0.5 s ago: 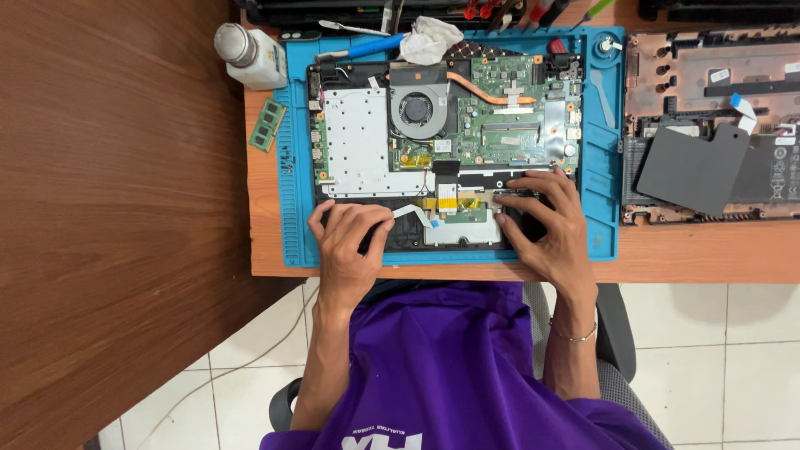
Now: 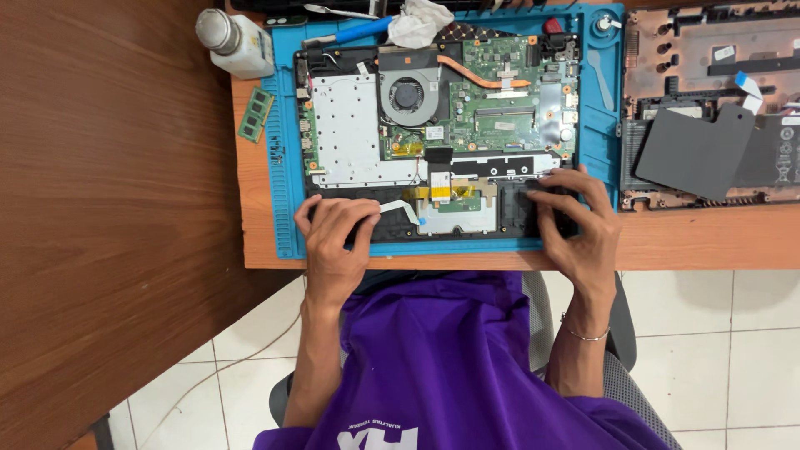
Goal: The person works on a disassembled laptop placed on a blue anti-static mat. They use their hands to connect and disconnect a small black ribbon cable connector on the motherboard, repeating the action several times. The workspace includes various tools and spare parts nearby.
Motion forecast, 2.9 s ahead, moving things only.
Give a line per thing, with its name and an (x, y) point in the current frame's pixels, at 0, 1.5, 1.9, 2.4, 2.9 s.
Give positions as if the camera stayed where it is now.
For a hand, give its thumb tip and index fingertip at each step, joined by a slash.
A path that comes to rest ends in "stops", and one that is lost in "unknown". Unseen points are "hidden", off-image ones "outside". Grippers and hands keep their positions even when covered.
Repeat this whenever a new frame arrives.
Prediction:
white ribbon cable with blue ends: (400, 205) (312, 196) (323, 201) (383, 201) (422, 201)
left hand: (376, 215)/(376, 212) (286, 214)/(278, 206) (299, 220)/(292, 212) (357, 218)/(355, 206) (393, 216)/(392, 203)
right hand: (545, 205)/(535, 192) (469, 207)/(466, 196) (467, 209)/(463, 196) (457, 218)/(461, 200) (445, 229)/(447, 216)

